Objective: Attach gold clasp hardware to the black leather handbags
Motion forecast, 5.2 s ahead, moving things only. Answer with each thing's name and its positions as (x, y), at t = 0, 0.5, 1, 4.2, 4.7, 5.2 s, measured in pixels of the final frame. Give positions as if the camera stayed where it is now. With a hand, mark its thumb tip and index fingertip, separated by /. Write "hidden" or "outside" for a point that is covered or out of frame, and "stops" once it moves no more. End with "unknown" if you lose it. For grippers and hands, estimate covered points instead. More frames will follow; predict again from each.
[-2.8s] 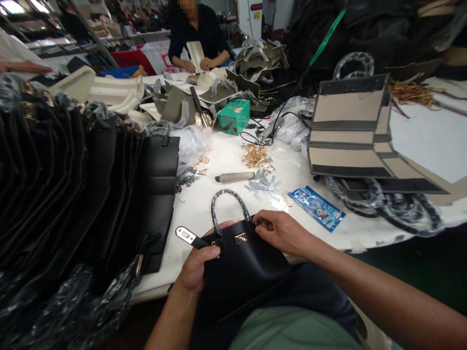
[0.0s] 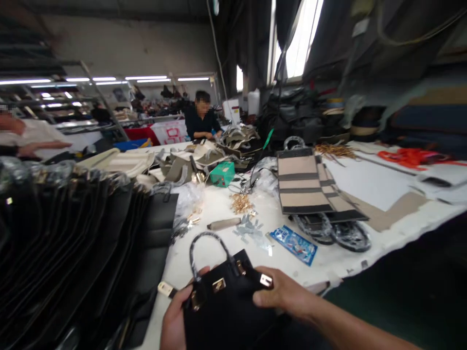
black leather handbag panel with beige lining: (228, 311) (290, 253) (335, 181) (296, 186) stops
black leather handbag panel with beige lining: hidden hidden hidden (215, 265) (223, 282) (233, 303)
right hand: (259, 305)/(247, 284) (343, 251)/(316, 222) (307, 147)/(309, 143) unknown

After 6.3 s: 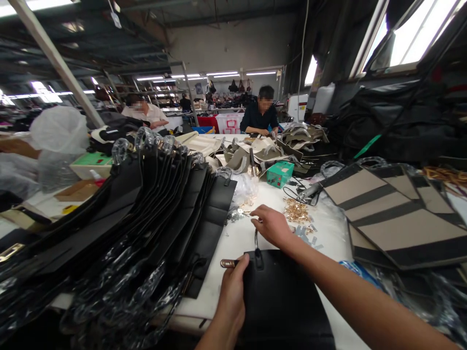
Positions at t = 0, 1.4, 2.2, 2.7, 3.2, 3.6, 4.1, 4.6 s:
black leather handbag panel with beige lining: (281, 301) (260, 293) (265, 331) (260, 307) (261, 290) (261, 292) (260, 286) (267, 286)
left hand: (249, 256)/(253, 255) (237, 263)/(241, 260) (236, 265)/(241, 259) (238, 266)/(240, 258) (237, 267)/(242, 261) (240, 270)/(245, 262) (241, 271)/(246, 263) (251, 263)/(249, 261)
right hand: (255, 221)/(251, 218) (258, 272)/(250, 268) (254, 274)/(251, 268) (251, 270)/(247, 269) (252, 271)/(247, 271) (252, 270)/(248, 265) (253, 273)/(249, 266) (257, 262)/(258, 262)

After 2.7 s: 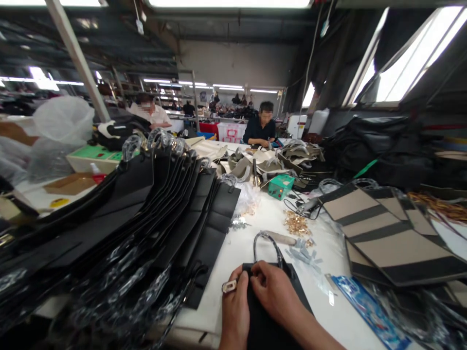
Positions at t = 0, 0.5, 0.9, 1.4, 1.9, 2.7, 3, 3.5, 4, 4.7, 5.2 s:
black leather handbag panel with beige lining: (266, 316) (266, 299) (266, 301) (266, 294) (274, 294) (276, 279) (280, 292) (290, 322) (294, 335) (296, 327) (291, 299)
small gold clasp fitting: hidden hidden hidden hidden hidden (247, 210) (250, 208) (269, 232) (303, 275) (296, 256) (300, 248)
left hand: (244, 272)/(245, 265) (243, 273)/(246, 268) (246, 277)/(249, 269) (246, 278)/(251, 270) (258, 269)/(254, 268) (261, 274)/(253, 271) unknown
right hand: (257, 277)/(252, 276) (257, 279)/(252, 278) (257, 278)/(253, 273) (259, 281)/(255, 273) (266, 269)/(267, 269) (253, 212)/(252, 208) (257, 208)/(255, 208) (307, 263)/(297, 255) (312, 275)/(304, 273) (303, 264)/(298, 261) (302, 250)/(298, 251)

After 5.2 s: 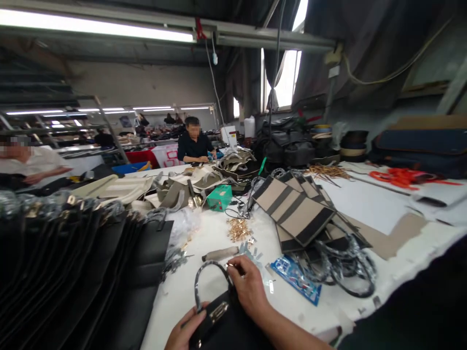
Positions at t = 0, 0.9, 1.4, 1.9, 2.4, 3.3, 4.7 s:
black leather handbag panel with beige lining: (230, 326) (227, 342) outside outside outside outside outside
small gold clasp fitting: (230, 264) (219, 292) (238, 295) (248, 298) (254, 296) (250, 298) (246, 297)
left hand: (208, 304)/(211, 299) (208, 308)/(211, 302) (210, 313)/(213, 306) (215, 312)/(217, 306) (214, 312)/(216, 307) (215, 311)/(217, 307) (213, 320)/(214, 315)
right hand: (231, 265)/(229, 268) (227, 288)/(224, 290) (240, 294)/(241, 296) (252, 301)/(252, 303) (252, 297)/(252, 291) (253, 305)/(249, 298) (248, 305)/(242, 293)

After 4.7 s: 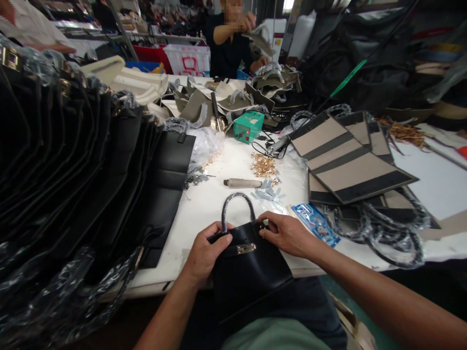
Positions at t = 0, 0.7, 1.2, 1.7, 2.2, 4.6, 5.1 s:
black leather handbag panel with beige lining: (250, 267) (249, 270) (246, 254) (250, 245) (254, 236) (245, 225) (241, 229)
small gold clasp fitting: hidden hidden hidden (273, 169) (246, 194) (224, 219) (225, 220)
left hand: (232, 235)/(232, 230) (230, 252)/(227, 223) (223, 228)/(221, 220) unknown
right hand: (265, 231)/(259, 221) (264, 231)/(266, 224) (273, 180)/(271, 179) (274, 170)/(276, 171) (253, 194)/(250, 198) (230, 221)/(229, 223) (232, 223)/(231, 223)

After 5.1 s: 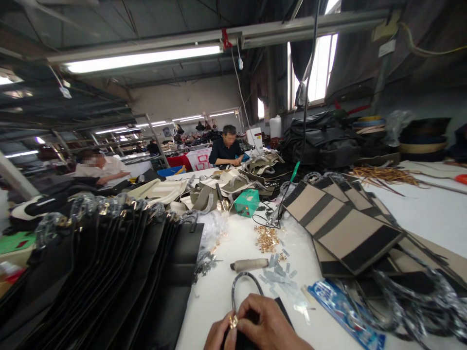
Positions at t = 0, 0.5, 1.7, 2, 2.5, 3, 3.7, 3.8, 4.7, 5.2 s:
black leather handbag panel with beige lining: (252, 332) (256, 349) outside outside outside outside outside outside outside outside
small gold clasp fitting: (233, 321) (235, 322) (236, 324) (234, 323) (236, 325) (234, 321) (248, 312) (252, 312) (280, 305) (274, 323)
right hand: (241, 324)/(240, 324) (241, 325)/(242, 331) (242, 325)/(241, 324) (241, 320)/(239, 325) (241, 316)/(242, 332) (238, 328)/(232, 319) (250, 321)/(253, 319) (255, 312)/(256, 320) (285, 305)/(286, 318) (280, 334)/(272, 328)

